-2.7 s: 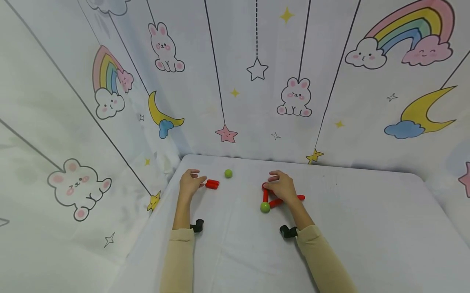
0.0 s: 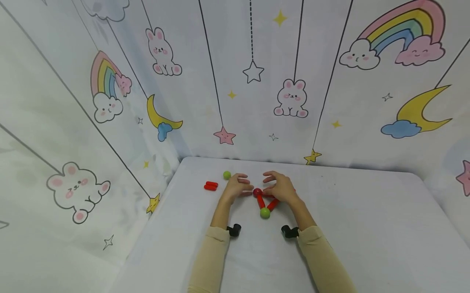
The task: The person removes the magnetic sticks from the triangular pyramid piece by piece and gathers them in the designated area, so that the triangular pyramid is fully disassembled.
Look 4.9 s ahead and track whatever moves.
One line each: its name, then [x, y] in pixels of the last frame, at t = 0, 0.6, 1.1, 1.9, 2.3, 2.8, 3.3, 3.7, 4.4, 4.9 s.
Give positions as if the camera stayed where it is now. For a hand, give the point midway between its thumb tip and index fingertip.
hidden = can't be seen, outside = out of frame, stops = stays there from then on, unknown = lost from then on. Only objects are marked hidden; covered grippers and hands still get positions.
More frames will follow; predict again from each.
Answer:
red magnetic ball: [258, 193] [257, 193] [257, 193] [257, 191] [253, 188] [255, 188] [256, 189] [252, 185] [244, 174] [242, 171]
left hand: [251, 182] [256, 185] [258, 186] [257, 184] [254, 182] [255, 183] [255, 183] [251, 179] [243, 169] [242, 166]

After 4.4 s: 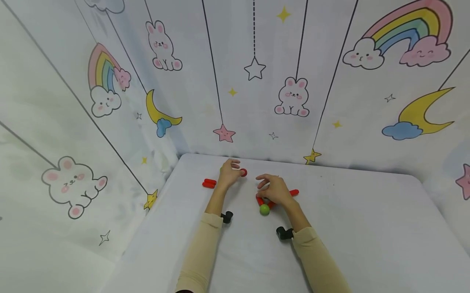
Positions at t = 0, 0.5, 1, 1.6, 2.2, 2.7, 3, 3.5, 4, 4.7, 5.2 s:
left hand: [243, 167] [241, 164] [242, 167] [241, 167] [238, 165] [236, 167] [235, 168] [242, 174] [251, 181] [256, 184] [257, 186]
right hand: [258, 187] [258, 188] [258, 188] [259, 187] [260, 188] [262, 189] [266, 189] [270, 189] [270, 187] [266, 196] [259, 198]

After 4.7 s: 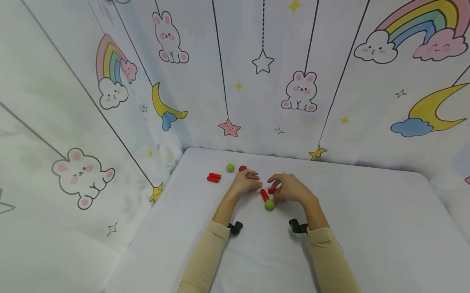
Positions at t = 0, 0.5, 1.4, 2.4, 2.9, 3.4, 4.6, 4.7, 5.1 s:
green magnetic ball: [269, 205] [266, 203] [266, 201] [267, 198] stops

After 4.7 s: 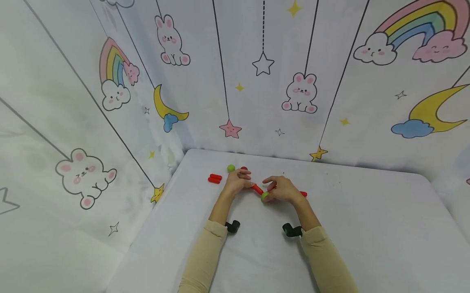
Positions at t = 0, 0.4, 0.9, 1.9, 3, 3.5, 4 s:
red magnetic stick: [258, 190] [258, 190] [257, 189] [237, 177] [213, 182] stops
left hand: [253, 179] [253, 179] [252, 180] [232, 169] [206, 176] stops

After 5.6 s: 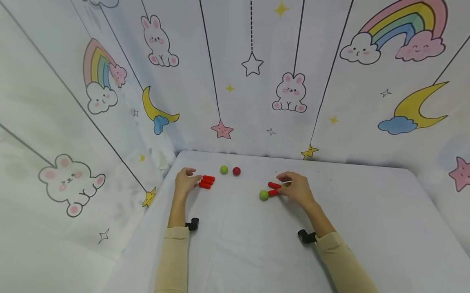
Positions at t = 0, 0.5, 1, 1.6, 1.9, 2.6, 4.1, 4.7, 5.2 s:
green magnetic ball: [264, 195] [263, 195] [260, 194] [258, 195] [257, 194] [258, 193] [256, 190] [250, 179] [250, 173]
left hand: [199, 174] [204, 172] [231, 175] [259, 188] [260, 188] [261, 187] [254, 182] [250, 173] [250, 166]

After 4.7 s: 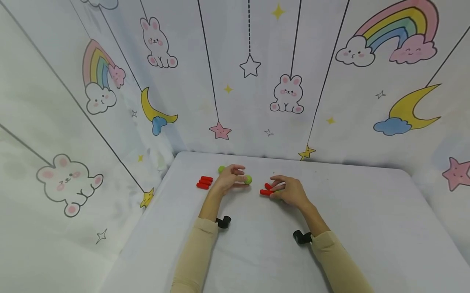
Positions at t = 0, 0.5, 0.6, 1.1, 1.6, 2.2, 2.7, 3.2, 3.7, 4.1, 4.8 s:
left hand: [247, 174] [248, 167] [248, 167] [248, 165] [249, 167] [251, 167] [249, 160] [248, 173] [251, 183] [255, 187] [256, 188]

